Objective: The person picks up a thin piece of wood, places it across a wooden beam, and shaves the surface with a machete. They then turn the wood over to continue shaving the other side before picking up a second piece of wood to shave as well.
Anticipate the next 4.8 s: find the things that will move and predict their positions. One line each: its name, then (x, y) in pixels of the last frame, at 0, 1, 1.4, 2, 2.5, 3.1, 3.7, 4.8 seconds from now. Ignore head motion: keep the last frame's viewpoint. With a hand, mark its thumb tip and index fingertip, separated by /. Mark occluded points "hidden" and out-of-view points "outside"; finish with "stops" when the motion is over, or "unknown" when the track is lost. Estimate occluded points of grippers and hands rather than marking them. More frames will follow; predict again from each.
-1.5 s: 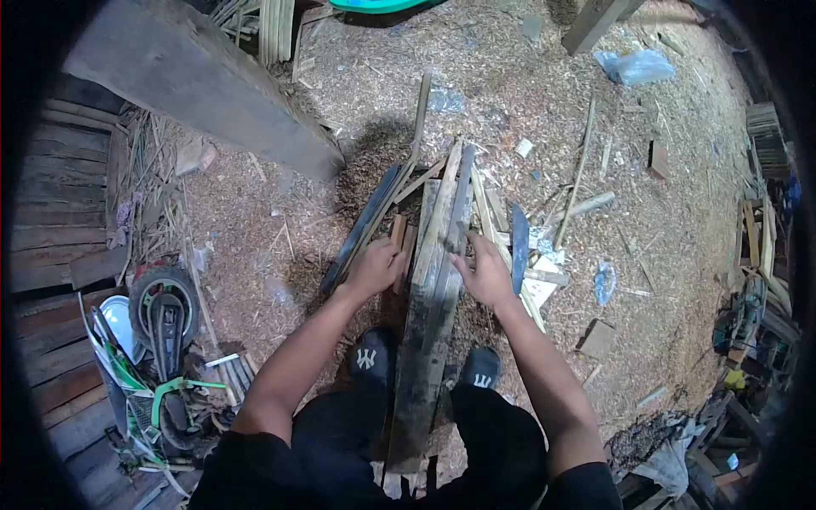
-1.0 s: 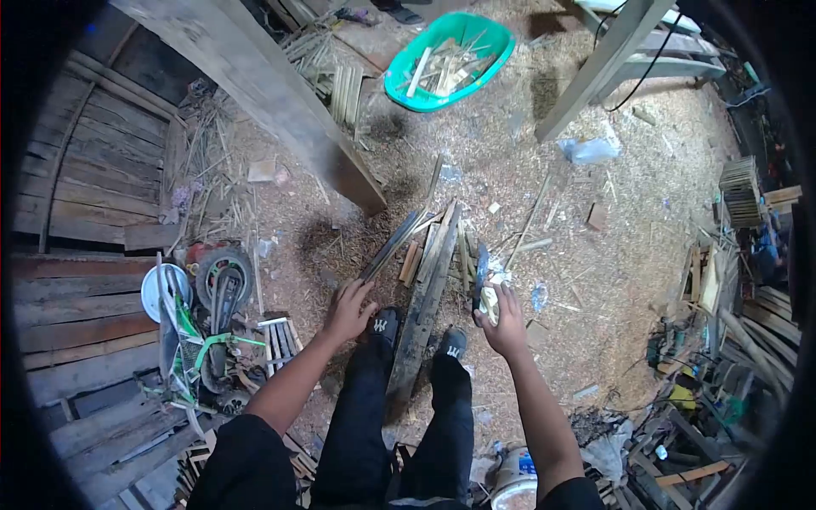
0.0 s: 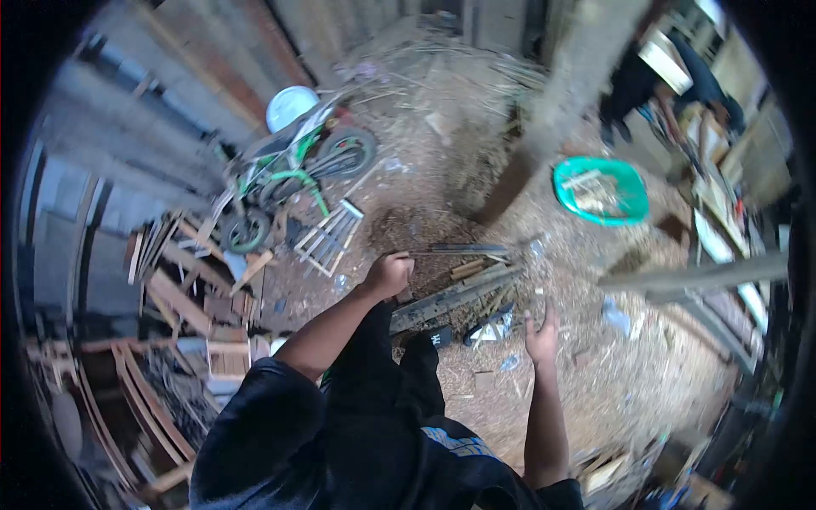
left hand: (408, 272)/(410, 271) (286, 411)/(285, 407) (279, 446)/(274, 437) (278, 465)/(274, 460) (275, 460)/(268, 453) (252, 406)/(247, 399) (262, 289)/(260, 282) (322, 168)/(321, 163)
right hand: (526, 314)/(547, 297) (386, 324)/(384, 296) (347, 347)/(340, 319) (316, 379)/(305, 353) (298, 381)/(287, 355) (328, 332)/(326, 301) (365, 191)/(367, 168) (382, 135)/(382, 125)

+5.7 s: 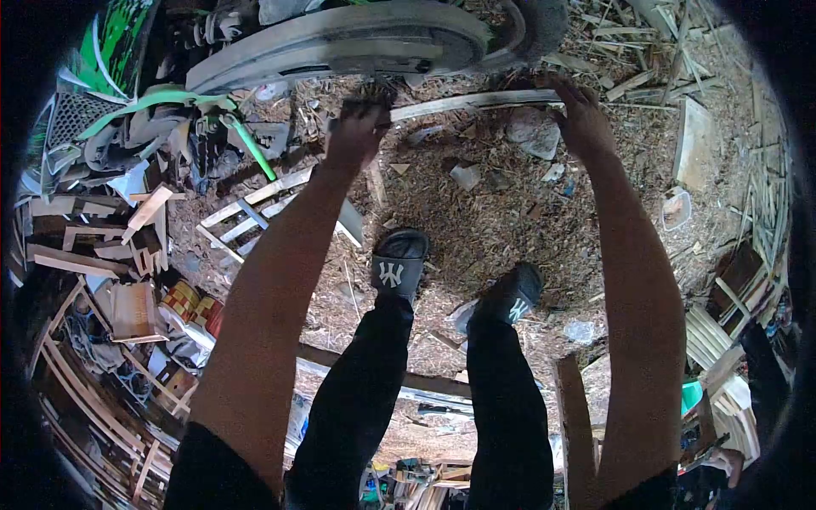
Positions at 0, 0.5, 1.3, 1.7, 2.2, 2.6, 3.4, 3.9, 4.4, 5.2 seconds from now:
flat bamboo slat with blunt ends: (469, 101) (467, 126) (594, 299) hidden hidden hidden outside outside (436, 480) (480, 398)
left hand: (388, 130)/(382, 105) (373, 138)/(370, 111) (289, 347)/(255, 269) unknown
right hand: (555, 112)/(555, 80) (561, 130)/(571, 113) (725, 371)/(731, 317) unknown

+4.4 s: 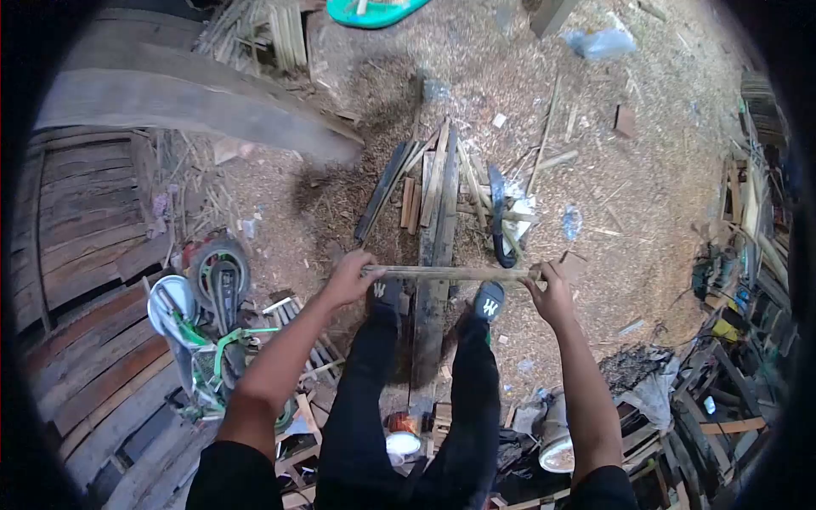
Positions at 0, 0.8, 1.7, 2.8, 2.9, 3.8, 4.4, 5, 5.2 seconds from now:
flat bamboo slat with blunt ends: (451, 273) (445, 196) (439, 180) (449, 205) (439, 208) (430, 207) (433, 205) (448, 130) (442, 127)
long thin bamboo strip with tapered tip: (388, 198) (388, 198) (388, 198) (386, 190) (384, 188) (374, 191) (368, 189) (348, 201) (357, 207)
left hand: (382, 276)/(371, 269) (399, 206)/(387, 202) (374, 216)/(364, 206) (398, 180)/(393, 169) (397, 179)/(393, 168) (392, 174)/(392, 166) (382, 173)/(386, 171) (359, 182)/(362, 175) (369, 191)/(372, 184)
right hand: (524, 284)/(535, 274) (485, 206)/(490, 199) (502, 233)/(509, 222) (492, 203)/(496, 199) (480, 192)/(484, 186) (479, 195)/(483, 189) (474, 204)/(477, 194) (491, 160)/(492, 151) (468, 161)/(468, 150)

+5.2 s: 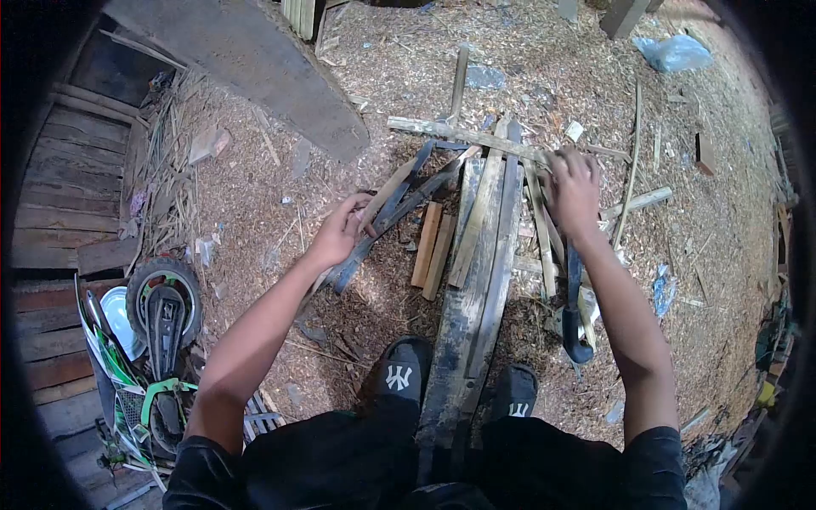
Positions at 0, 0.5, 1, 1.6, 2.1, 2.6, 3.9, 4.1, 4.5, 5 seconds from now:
long thin bamboo strip with tapered tip: (342, 240) (320, 247) (308, 245) (308, 246) (347, 252) (340, 246) (366, 284) stops
machete with black handle: (574, 268) (574, 268) (574, 268) (574, 268) (574, 268) (568, 262) (472, 247) (473, 233) (476, 247) (482, 230)
pale pointed bamboo slat: (481, 201) (481, 201) (457, 173) (451, 162) stops
long dark gray flat strip: (502, 242) (494, 246) (448, 227) (432, 172) stops
left hand: (363, 210)/(370, 199) (347, 219)/(356, 210) (334, 213)/(342, 202) (335, 213)/(344, 204) (377, 221)/(390, 211) (417, 243)/(447, 228) (411, 276)/(451, 247) stops
right hand: (548, 172)/(550, 150) (474, 255)/(488, 211) (444, 194)/(455, 157) (450, 202)/(451, 167) (532, 250)/(536, 225) (567, 330)/(591, 323) (508, 305)/(515, 311) (509, 308)/(516, 313) (509, 305)/(515, 312) (513, 310)/(518, 313)

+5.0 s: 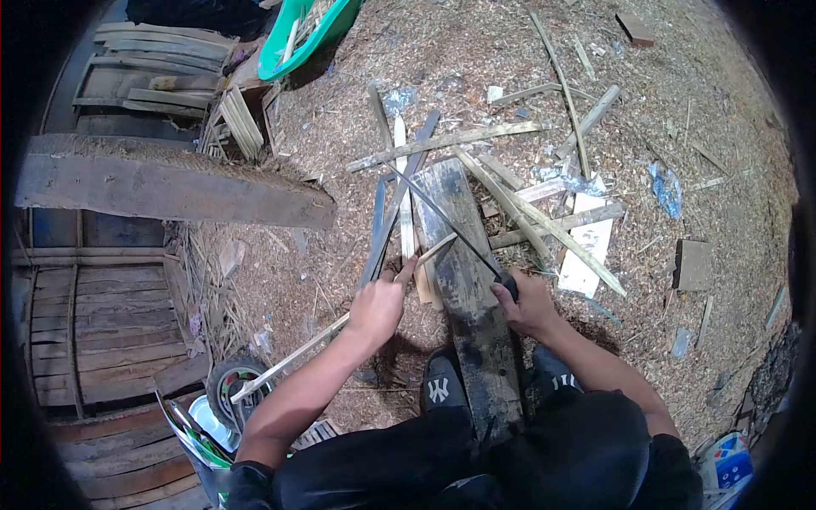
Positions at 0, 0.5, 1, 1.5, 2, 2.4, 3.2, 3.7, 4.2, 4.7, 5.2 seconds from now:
long thin bamboo strip with tapered tip: (351, 316) (351, 316) (351, 317) (351, 316) (350, 319) (349, 317) (352, 317) (346, 318) (354, 327) (361, 335) (359, 335)
machete with black handle: (454, 229) (453, 240) (451, 244) (448, 233) (452, 241) (448, 238) (453, 244) (470, 246) (525, 224) (491, 244) (474, 241)
left hand: (386, 298)/(408, 259) (390, 293)/(410, 256) (385, 301)/(408, 259) (388, 296)/(408, 257) (387, 297)/(410, 256) (387, 299)/(407, 258) (387, 298)/(409, 257) (389, 294)/(408, 257) (410, 284)/(420, 266) (420, 287)/(428, 273) (421, 284)/(430, 266)
right hand: (491, 288)/(506, 289) (491, 281)/(508, 286) (485, 283)/(501, 286) (486, 283)/(499, 283) (488, 282)/(508, 282) (486, 288)/(505, 287) (495, 291)/(516, 288) (505, 286)/(525, 286) (545, 290)/(550, 305) (516, 304)/(532, 321) (502, 290)/(519, 291)

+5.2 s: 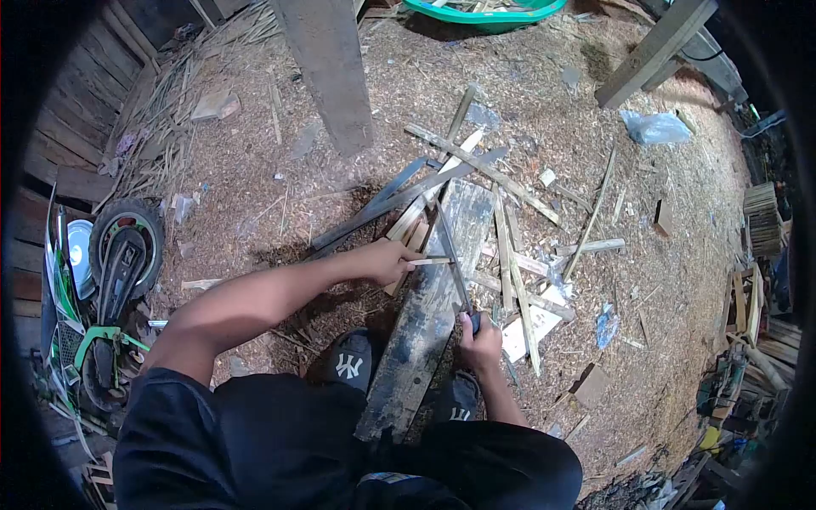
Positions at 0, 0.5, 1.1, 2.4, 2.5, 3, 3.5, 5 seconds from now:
long thin bamboo strip with tapered tip: (319, 272) (328, 266) (325, 265) (390, 204) (392, 197) (424, 189) (427, 203) (378, 254)
machete with black handle: (454, 261) (459, 259) (457, 257) (512, 275) (516, 276) (508, 276) (516, 278) (495, 264)
left hand: (412, 267)/(425, 258) (413, 269)/(422, 265) (413, 270)/(418, 267) (394, 123)/(410, 136) (389, 115)/(406, 127) (386, 101)/(406, 111) (381, 131)/(395, 158) (410, 264)/(425, 249)
right hand: (466, 315)/(474, 324) (469, 311)/(480, 317) (465, 315)/(476, 322) (505, 328)/(497, 344) (508, 327)/(499, 344) (502, 329)/(493, 349) (505, 332)/(495, 351) (490, 321)/(484, 342)

